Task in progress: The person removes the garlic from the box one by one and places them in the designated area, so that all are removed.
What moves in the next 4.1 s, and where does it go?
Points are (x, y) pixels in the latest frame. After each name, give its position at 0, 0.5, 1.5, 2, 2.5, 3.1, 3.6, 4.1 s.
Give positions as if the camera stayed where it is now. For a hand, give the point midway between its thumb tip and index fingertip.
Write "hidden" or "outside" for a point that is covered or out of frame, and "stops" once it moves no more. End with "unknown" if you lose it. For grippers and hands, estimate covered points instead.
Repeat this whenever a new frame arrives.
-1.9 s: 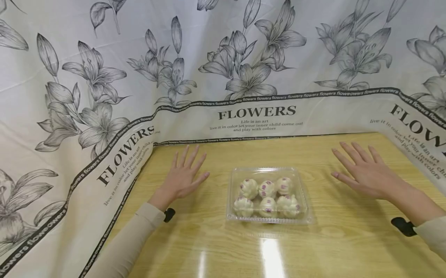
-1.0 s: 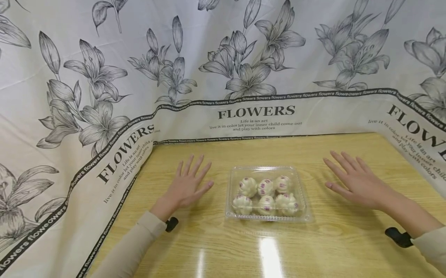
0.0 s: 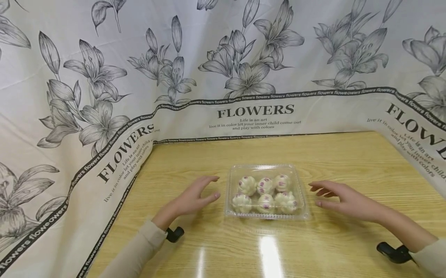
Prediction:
left hand: (227, 185) (232, 197) (234, 205) (233, 206) (234, 206) (231, 210) (234, 215) (233, 216)
right hand: (318, 192) (315, 208) (315, 210) stops

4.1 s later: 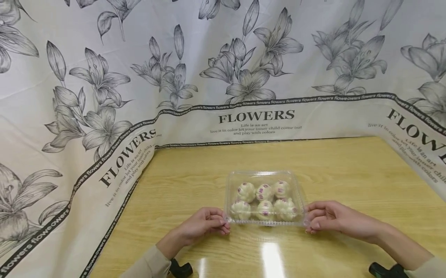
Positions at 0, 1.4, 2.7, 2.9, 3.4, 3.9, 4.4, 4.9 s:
left hand: (234, 221) (233, 221) (231, 198) (231, 198) (232, 198) (232, 193) stops
right hand: (313, 217) (312, 222) (310, 227) (308, 226) (310, 224) (304, 198) (295, 193) (285, 186)

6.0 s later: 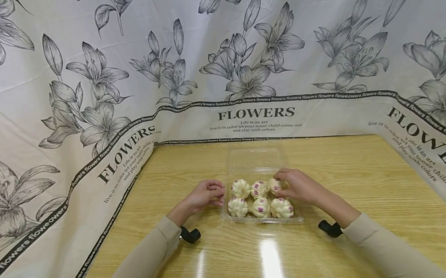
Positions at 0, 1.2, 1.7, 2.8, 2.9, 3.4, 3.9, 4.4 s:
garlic bulb with purple marks: (275, 185) (298, 167) (310, 162) stops
right hand: (281, 186) (301, 168) (313, 160) (316, 163) (317, 164) (317, 163) (321, 164) (313, 170)

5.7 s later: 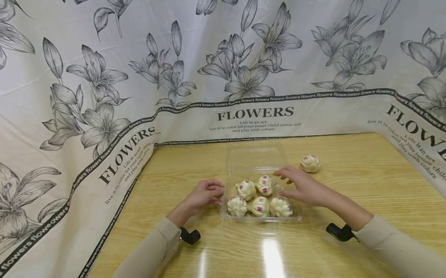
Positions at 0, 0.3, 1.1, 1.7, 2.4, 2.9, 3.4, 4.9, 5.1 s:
garlic bulb with purple marks: (264, 185) (264, 185) (264, 188) (265, 188) (283, 173) (311, 159) (332, 154) (334, 162) (334, 163)
right hand: (282, 182) (275, 182) (272, 186) (272, 189) (290, 174) (319, 160) (340, 153) (343, 162) (347, 162)

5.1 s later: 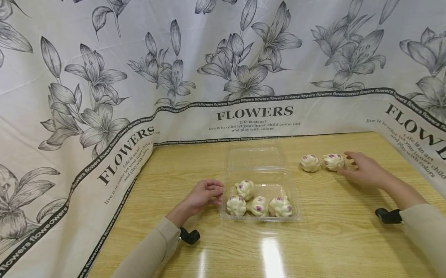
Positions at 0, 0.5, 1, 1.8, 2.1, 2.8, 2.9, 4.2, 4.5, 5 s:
garlic bulb with purple marks: (280, 207) (280, 207) (280, 207) (280, 207) (280, 207) (277, 201) (278, 200) (276, 196) (275, 195) (272, 193)
right hand: (347, 161) (345, 162) (326, 168) (297, 189) (288, 200) (281, 196) (281, 196) (283, 196) (280, 195) (278, 192)

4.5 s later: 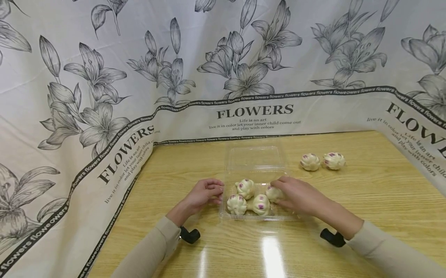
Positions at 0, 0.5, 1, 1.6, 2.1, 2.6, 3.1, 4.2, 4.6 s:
garlic bulb with purple marks: (275, 194) (272, 192) (268, 189) (264, 188) (267, 185) (276, 176) (295, 167) (325, 155) (332, 153)
right hand: (281, 193) (279, 191) (279, 188) (273, 188) (274, 184) (284, 174) (302, 166) (332, 154) (339, 152)

